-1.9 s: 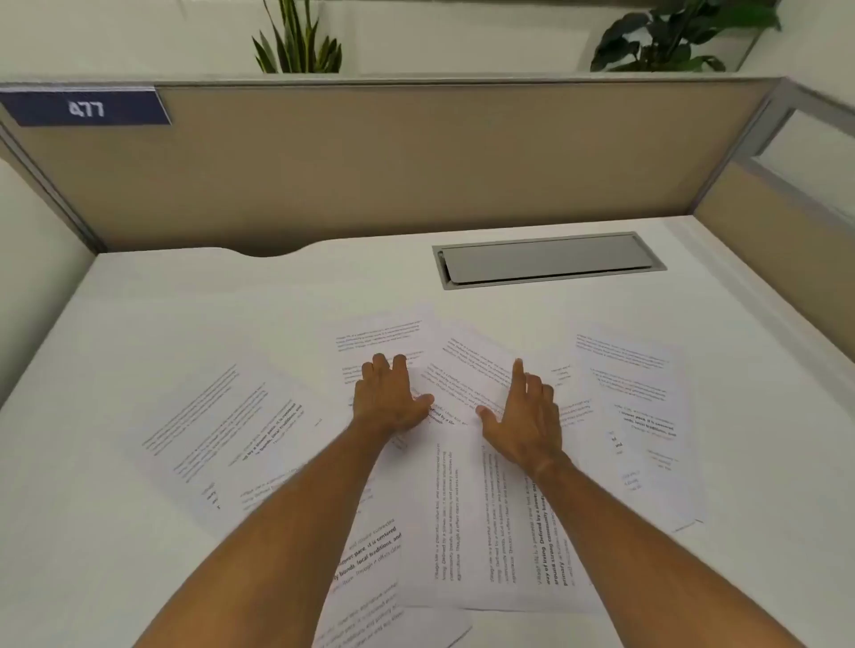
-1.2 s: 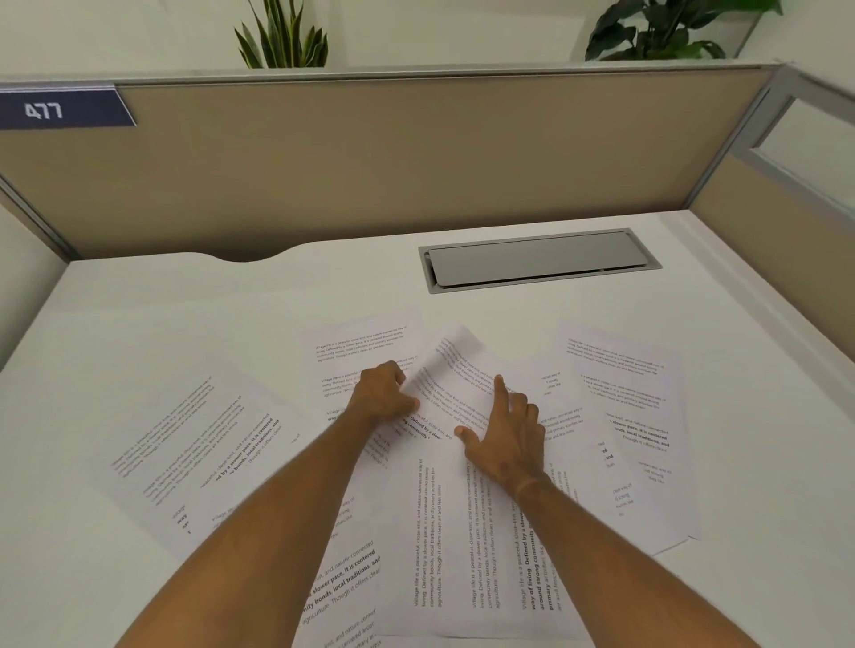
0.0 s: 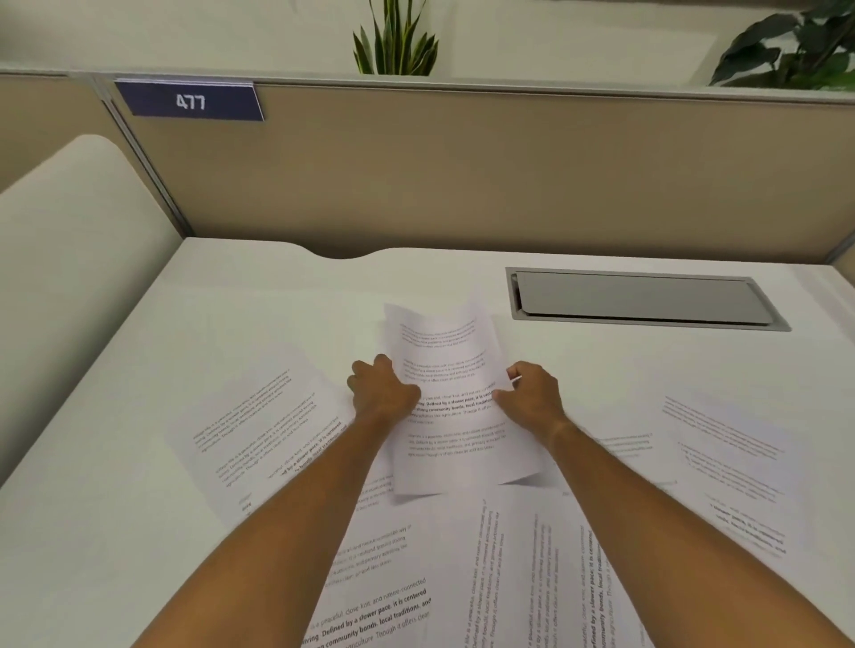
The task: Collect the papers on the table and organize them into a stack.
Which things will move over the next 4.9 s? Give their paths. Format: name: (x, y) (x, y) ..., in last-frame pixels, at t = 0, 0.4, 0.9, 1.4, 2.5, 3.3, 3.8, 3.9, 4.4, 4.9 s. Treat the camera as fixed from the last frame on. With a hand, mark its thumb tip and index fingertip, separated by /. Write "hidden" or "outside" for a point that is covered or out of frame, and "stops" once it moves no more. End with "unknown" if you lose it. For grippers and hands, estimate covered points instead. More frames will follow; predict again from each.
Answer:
printed paper sheet (top of the stack): (454, 398) (459, 385) (465, 283) (452, 322) (453, 409) (447, 414) (455, 413) (457, 413) (470, 404) (432, 430)
printed paper sheet: (387, 581) (387, 581) (387, 581) (387, 581) (339, 641) (280, 495) (296, 493) (299, 492) (278, 498) (314, 590)
printed paper sheet: (267, 434) (267, 434) (267, 434) (267, 434) (267, 434) (281, 477) (297, 476) (301, 475) (288, 469) hidden
left hand: (411, 387)/(389, 373) (417, 370)/(404, 356) (416, 288)/(383, 258) (388, 331)/(385, 316) (319, 515)/(277, 460) (225, 422)/(207, 416) (233, 426)/(209, 407) (231, 425)/(212, 409) (249, 388)/(238, 377) (319, 365)/(316, 339)
right hand: (495, 391)/(506, 381) (480, 386)/(510, 366) (501, 297)/(512, 287) (496, 342)/(497, 323) (499, 409)/(494, 398) (494, 414)/(493, 399) (501, 417)/(500, 402) (503, 418)/(502, 404) (516, 417)/(514, 397) (501, 399)/(489, 389)

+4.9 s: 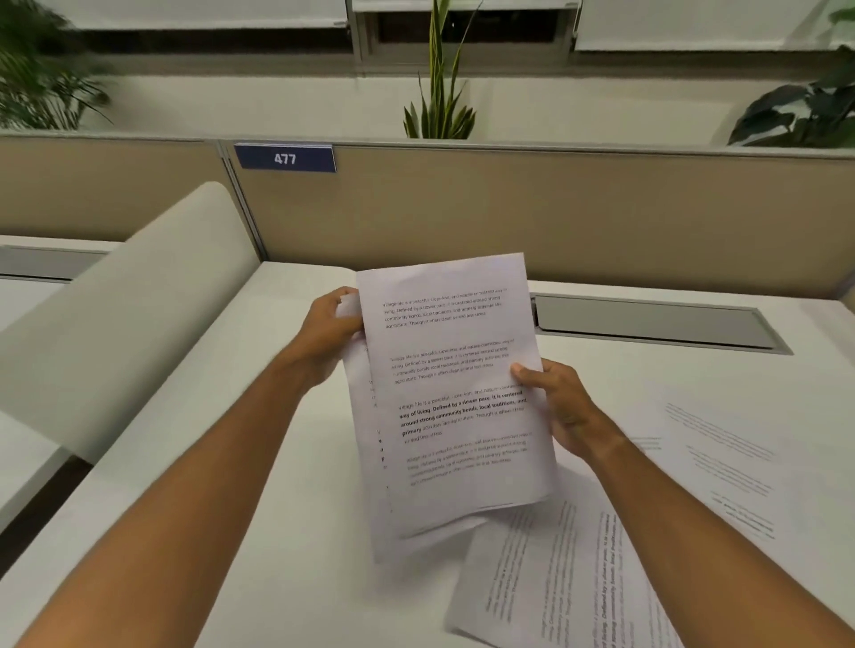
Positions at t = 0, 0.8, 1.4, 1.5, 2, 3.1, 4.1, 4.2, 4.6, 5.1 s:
printed paper sheet (top of the stack): (454, 390) (456, 316) (501, 361) (525, 373) (678, 450) outside outside outside (817, 525) outside
printed paper sheet: (371, 448) (356, 266) hidden hidden hidden hidden hidden hidden hidden hidden
printed paper sheet: (568, 568) (568, 568) (568, 568) (568, 568) (568, 568) (570, 605) (567, 528) (505, 528) (438, 530) (461, 532)
left hand: (375, 331)/(373, 315) (382, 312)/(378, 295) (443, 328)/(440, 322) (479, 334)/(475, 325) (573, 406)/(581, 413) (586, 514)/(571, 507) (538, 485)/(531, 464) (499, 478)/(498, 464) (460, 463)/(462, 455) (609, 466)/(586, 408)
right hand: (510, 371)/(501, 368) (506, 329)/(511, 309) (560, 385)/(559, 374) (596, 403)/(592, 395) (758, 508)/(753, 495) outside outside outside outside outside

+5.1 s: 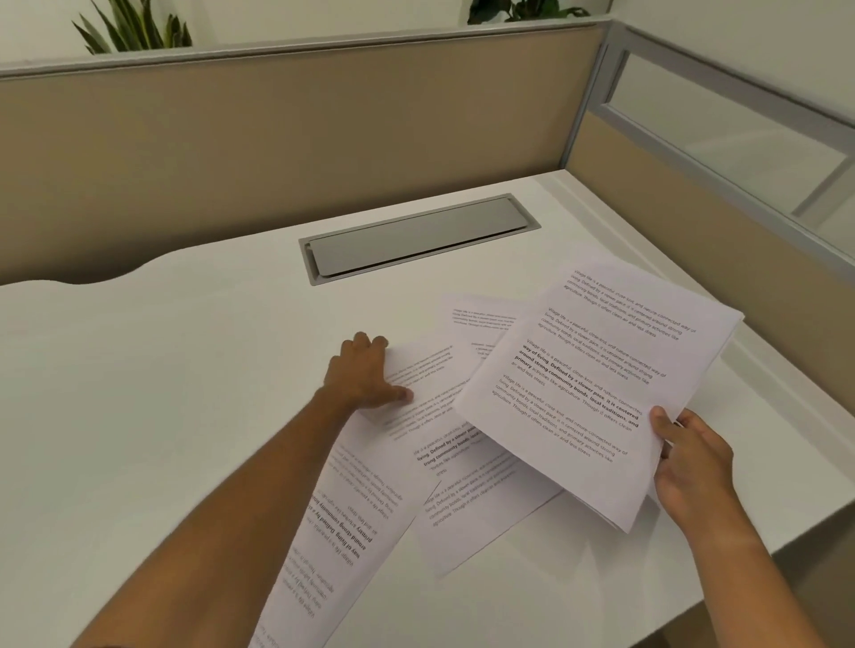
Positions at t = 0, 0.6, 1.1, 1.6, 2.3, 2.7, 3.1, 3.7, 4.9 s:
printed paper sheet (top of the stack): (597, 378) (626, 351) (592, 362) (581, 370) (536, 398) (515, 362) (523, 285) (369, 244) (310, 411)
printed paper sheet: (457, 448) (467, 421) (479, 372) (474, 371) (456, 352) (442, 311) hidden hidden hidden
printed paper sheet: (481, 327) (481, 327) (481, 327) (506, 330) (491, 316) hidden hidden hidden hidden
left hand: (411, 396)/(380, 346) (433, 336)/(432, 331) (487, 318)/(475, 287) (487, 322)/(476, 295) (483, 266)/(479, 301) (488, 275)/(486, 275) (460, 202)/(422, 158) (253, 236)/(245, 206) (239, 593)/(132, 632)
right hand: (654, 412)/(653, 399) (670, 387)/(672, 375) (643, 376)/(640, 366) (635, 380)/(630, 369) (592, 382)/(582, 374) (560, 339)/(574, 327) (577, 270)/(569, 267) (423, 246)/(425, 223) (358, 381)/(348, 365)

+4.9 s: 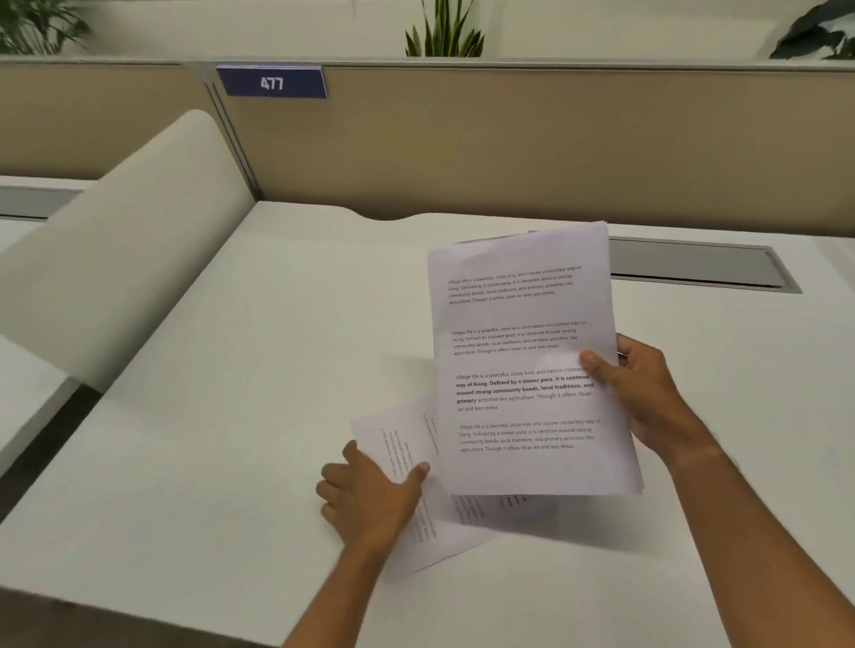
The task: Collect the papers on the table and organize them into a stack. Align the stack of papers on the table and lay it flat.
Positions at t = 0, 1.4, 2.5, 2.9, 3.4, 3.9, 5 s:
printed paper sheet (top of the stack): (529, 363) (510, 383) (490, 269) (479, 290) (486, 282) (480, 284) (469, 273)
printed paper sheet: (448, 488) (403, 374) hidden hidden hidden hidden hidden
left hand: (427, 470)/(355, 454) (463, 303)/(459, 283) (432, 239)/(439, 221) (422, 256)/(427, 247) (410, 269)/(419, 272) (416, 283)/(422, 272) (374, 283)/(373, 283)
right hand: (581, 356)/(576, 339) (553, 358)/(543, 349) (538, 258)/(546, 240) (513, 282)/(522, 267) (526, 285)/(531, 271) (539, 296)/(539, 287) (563, 298)/(561, 290)

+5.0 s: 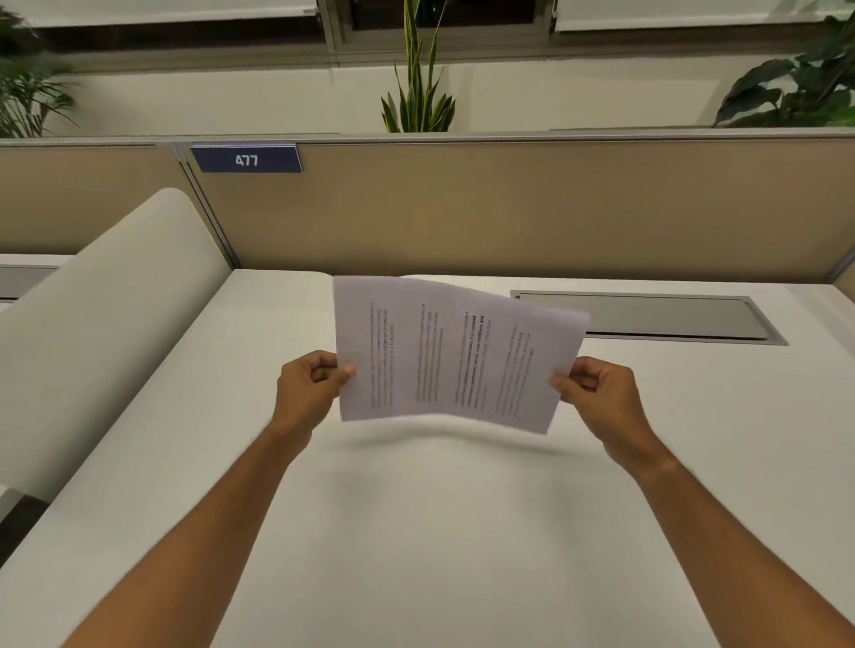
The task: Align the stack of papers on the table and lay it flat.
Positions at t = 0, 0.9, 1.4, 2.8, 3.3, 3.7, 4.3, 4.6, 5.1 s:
printed paper sheet (top of the stack): (452, 355) (454, 383) (457, 354) (431, 331) (459, 373) (460, 393) (458, 360) (467, 368) (463, 357)
left hand: (351, 369)/(350, 370) (362, 379)/(364, 369) (402, 414)/(392, 396) (392, 370)/(387, 357) (357, 359)/(355, 357) (367, 400)/(369, 388) (398, 423)/(396, 408) (372, 378)/(373, 371) (397, 361)/(396, 358)
right hand: (552, 377)/(549, 371) (559, 368)/(565, 358) (511, 371)/(507, 363) (512, 379)/(508, 374) (549, 370)/(546, 357) (545, 398)/(543, 383) (518, 385)/(514, 376) (533, 368)/(529, 351) (521, 365)/(524, 350)

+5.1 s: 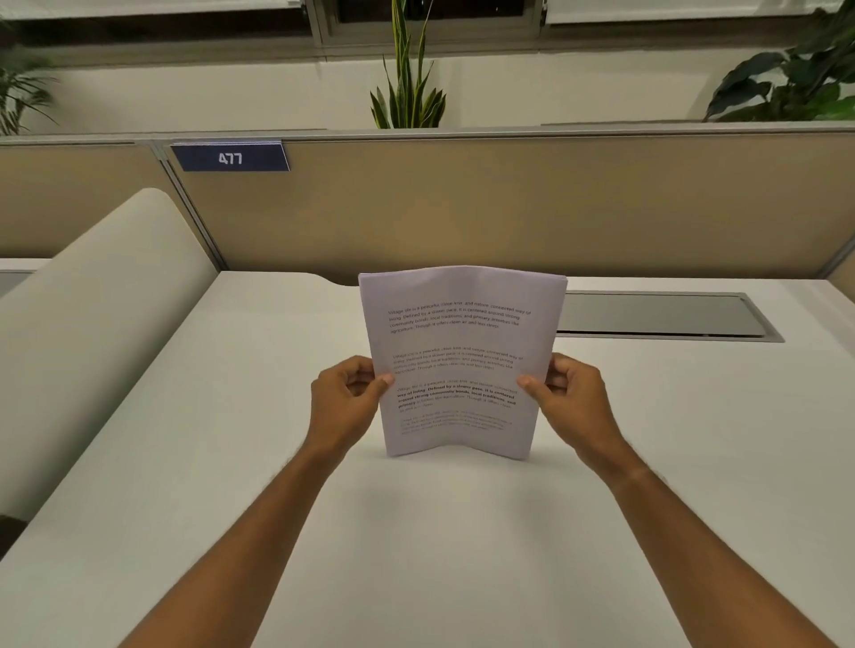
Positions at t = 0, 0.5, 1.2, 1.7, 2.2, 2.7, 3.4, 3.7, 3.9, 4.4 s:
printed paper sheet (top of the stack): (460, 363) (462, 362) (460, 366) (458, 362) (447, 347) (450, 334) stops
left hand: (390, 369)/(389, 365) (385, 310)/(381, 270) (379, 355)/(379, 321) (392, 398)/(398, 392) (393, 364)/(392, 365) (402, 345)/(402, 346) (397, 348)/(403, 339) (394, 348)/(404, 342) stops
right hand: (520, 371)/(522, 355) (531, 302)/(530, 272) (540, 355)/(562, 313) (519, 419)/(516, 412) (502, 380)/(502, 374) (501, 360)/(502, 357) (504, 354)/(509, 362) stops

